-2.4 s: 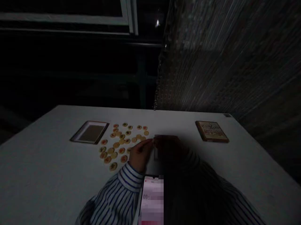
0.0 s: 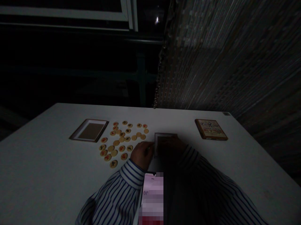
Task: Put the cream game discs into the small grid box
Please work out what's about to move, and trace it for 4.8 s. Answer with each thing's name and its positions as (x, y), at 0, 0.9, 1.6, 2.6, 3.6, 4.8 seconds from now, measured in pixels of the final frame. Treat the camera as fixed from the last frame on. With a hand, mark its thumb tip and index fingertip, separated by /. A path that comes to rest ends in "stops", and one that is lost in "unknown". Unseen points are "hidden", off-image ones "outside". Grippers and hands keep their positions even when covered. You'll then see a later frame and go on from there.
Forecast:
left hand: (152, 147)/(154, 144) (153, 150)/(157, 146) (153, 150)/(157, 147) (153, 150)/(155, 146) (153, 150)/(156, 146) (147, 143)/(148, 140)
right hand: (159, 152)/(161, 152) (160, 153)/(161, 152) (159, 152)/(160, 152) (158, 153)/(158, 153) (159, 154)/(158, 154) (172, 133)/(168, 130)

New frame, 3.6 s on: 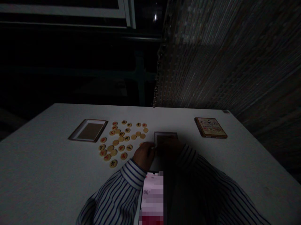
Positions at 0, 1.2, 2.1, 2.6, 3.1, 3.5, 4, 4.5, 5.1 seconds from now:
left hand: (153, 149)/(155, 146) (147, 142)/(147, 139) (124, 131)/(123, 130) (124, 136)/(124, 133) (124, 136)/(126, 134) (123, 137)/(126, 133) (123, 137)/(126, 132) (124, 137)/(127, 133) (129, 140)/(129, 132)
right hand: (159, 153)/(158, 153) (171, 131)/(167, 129) (171, 132)/(167, 129) (160, 132)/(157, 129) (142, 137)/(140, 135) (134, 138)/(133, 135) (134, 138)/(134, 137) (133, 136)/(134, 137) (131, 135)/(131, 133)

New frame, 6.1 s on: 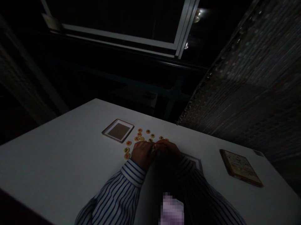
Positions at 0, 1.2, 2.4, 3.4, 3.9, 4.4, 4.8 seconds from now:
cream game disc: (154, 147) (158, 148) (176, 156) (180, 158) stops
left hand: (155, 149)/(155, 145) (158, 151)/(159, 144) (182, 162)/(178, 155) (182, 159)/(179, 156) (181, 159)/(182, 156) stops
right hand: (157, 146)/(156, 146) (168, 150)/(166, 147) (186, 159)/(183, 155) unknown

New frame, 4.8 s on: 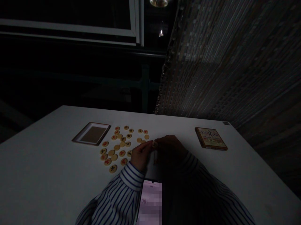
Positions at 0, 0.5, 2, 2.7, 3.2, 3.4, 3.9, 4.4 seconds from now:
left hand: (152, 144)/(154, 142) (150, 146)/(152, 143) (152, 154)/(156, 150) stops
right hand: (155, 148)/(157, 147) (159, 148)/(160, 146) (158, 157)/(160, 153) (158, 157)/(160, 155) stops

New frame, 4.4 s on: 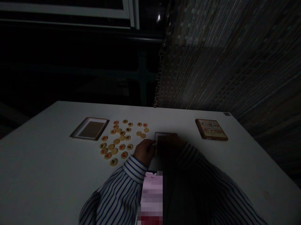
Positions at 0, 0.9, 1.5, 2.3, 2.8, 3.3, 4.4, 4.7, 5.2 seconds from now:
left hand: (152, 146)/(156, 142) (137, 136)/(138, 133) (130, 160)/(133, 155) (127, 159)/(129, 157) (105, 144)/(106, 142) (125, 138)/(126, 138) (132, 148)/(130, 143) (132, 147)/(132, 141) (133, 146)/(133, 139)
right hand: (159, 150)/(161, 147) (171, 136)/(167, 131) (162, 160)/(157, 155) (157, 164)/(152, 160) (157, 162)/(152, 158) (150, 145)/(148, 142) (145, 146)/(144, 143) (146, 146)/(144, 142) (148, 143)/(146, 139)

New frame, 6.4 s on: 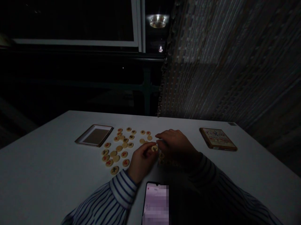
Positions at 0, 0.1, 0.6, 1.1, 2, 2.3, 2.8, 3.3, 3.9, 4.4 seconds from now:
right hand: (159, 142)/(156, 137) (160, 143)/(156, 139) (163, 148)/(160, 146) (162, 151)/(159, 148) (161, 151)/(158, 149) (160, 151)/(156, 150) (161, 151)/(157, 147) stops

